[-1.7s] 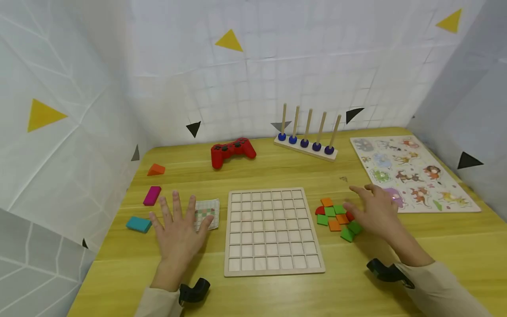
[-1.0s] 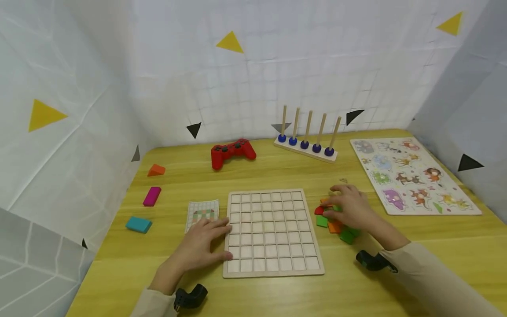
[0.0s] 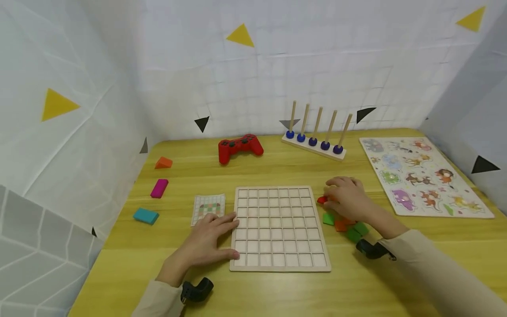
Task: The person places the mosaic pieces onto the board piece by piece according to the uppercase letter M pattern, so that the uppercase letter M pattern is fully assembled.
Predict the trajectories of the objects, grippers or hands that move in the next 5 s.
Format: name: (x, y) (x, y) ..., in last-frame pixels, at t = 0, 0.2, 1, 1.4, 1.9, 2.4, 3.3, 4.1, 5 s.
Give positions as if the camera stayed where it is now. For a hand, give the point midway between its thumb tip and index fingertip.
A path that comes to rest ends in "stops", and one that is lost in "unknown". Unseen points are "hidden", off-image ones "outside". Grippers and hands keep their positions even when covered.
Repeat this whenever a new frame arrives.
red quarter-circle mosaic tile: (322, 200) (303, 199) (256, 209) stops
green square mosaic tile: (337, 208) (337, 208) (337, 208) (337, 208) (337, 208) (337, 208) (337, 205) (313, 203) (267, 208)
right hand: (326, 202) (309, 201) (263, 210) (262, 211) (260, 211) (337, 190) (344, 209) (319, 207) (274, 210)

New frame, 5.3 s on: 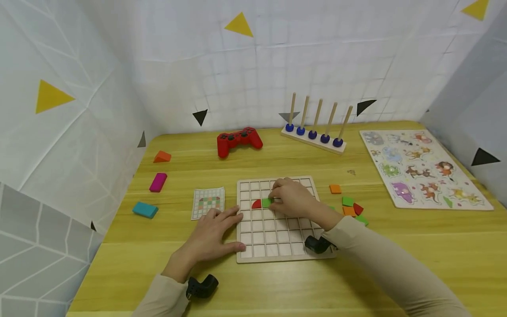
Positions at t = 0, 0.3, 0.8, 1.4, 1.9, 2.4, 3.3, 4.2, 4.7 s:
orange square mosaic tile: (335, 188) (335, 188) (335, 189) (335, 191) (332, 191) (324, 200) (322, 198) (278, 202) (278, 202)
right hand: (274, 204) (273, 205) (326, 187) (341, 192) (339, 192) (330, 197) (327, 200) (283, 205) (283, 205)

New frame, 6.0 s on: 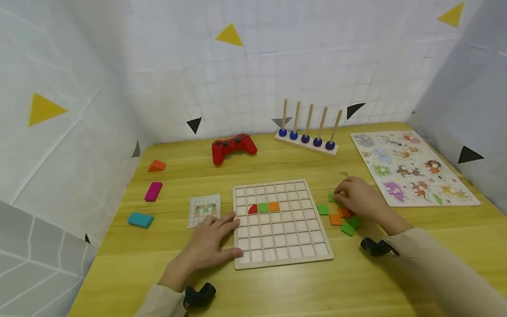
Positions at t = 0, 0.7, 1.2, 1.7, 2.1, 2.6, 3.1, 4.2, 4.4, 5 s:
green square mosaic tile: (333, 197) (332, 196) (309, 197) (294, 206) (285, 205) stops
red quarter-circle mosaic tile: (352, 210) (352, 210) (352, 210) (352, 210) (352, 210) (352, 210) (351, 209) (354, 203) (354, 204) (329, 202)
right hand: (339, 196) (339, 197) (316, 201) (302, 206) (293, 206) (295, 205) (353, 204) (356, 206) (356, 207) (333, 204)

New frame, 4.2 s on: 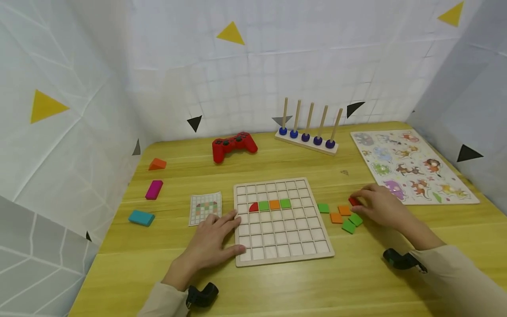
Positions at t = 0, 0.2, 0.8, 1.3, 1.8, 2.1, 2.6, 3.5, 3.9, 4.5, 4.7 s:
red quarter-circle mosaic tile: (354, 201) (354, 202) (330, 200) (314, 199) (301, 200) (298, 199) (295, 201) stops
green square mosaic tile: (323, 208) (323, 208) (323, 208) (323, 208) (323, 208) (323, 208) (323, 208) (323, 208) (323, 207) (325, 202) (329, 199)
right hand: (356, 204) (356, 205) (333, 203) (318, 205) (304, 204) (301, 202) (303, 204) (327, 199) (334, 205) (333, 204) (336, 201)

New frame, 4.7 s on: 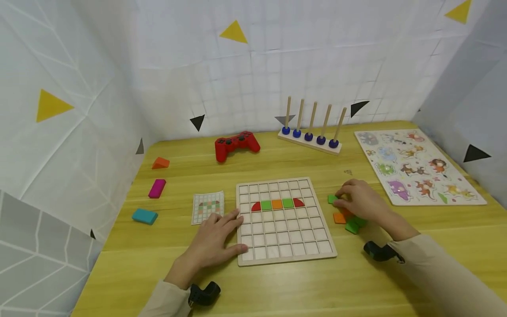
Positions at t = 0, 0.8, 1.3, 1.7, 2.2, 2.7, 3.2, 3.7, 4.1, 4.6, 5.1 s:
green square mosaic tile: (332, 199) (331, 199) (303, 203) (275, 212) (262, 215) (255, 215) stops
right hand: (339, 201) (338, 202) (311, 207) (285, 214) (270, 217) (263, 216) (262, 218) (329, 206) (357, 222) (366, 222) (354, 212)

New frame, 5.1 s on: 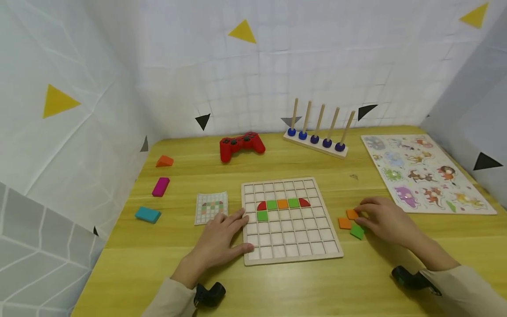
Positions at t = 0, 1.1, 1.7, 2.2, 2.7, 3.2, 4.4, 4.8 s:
orange square mosaic tile: (352, 214) (266, 224) stops
green square mosaic tile: hidden (367, 223) (367, 223) (367, 223) (367, 223) (367, 224) (314, 214) (285, 214)
right hand: (360, 217) (276, 225) (273, 228) (277, 224) (367, 214) (376, 227) (321, 218) (294, 217)

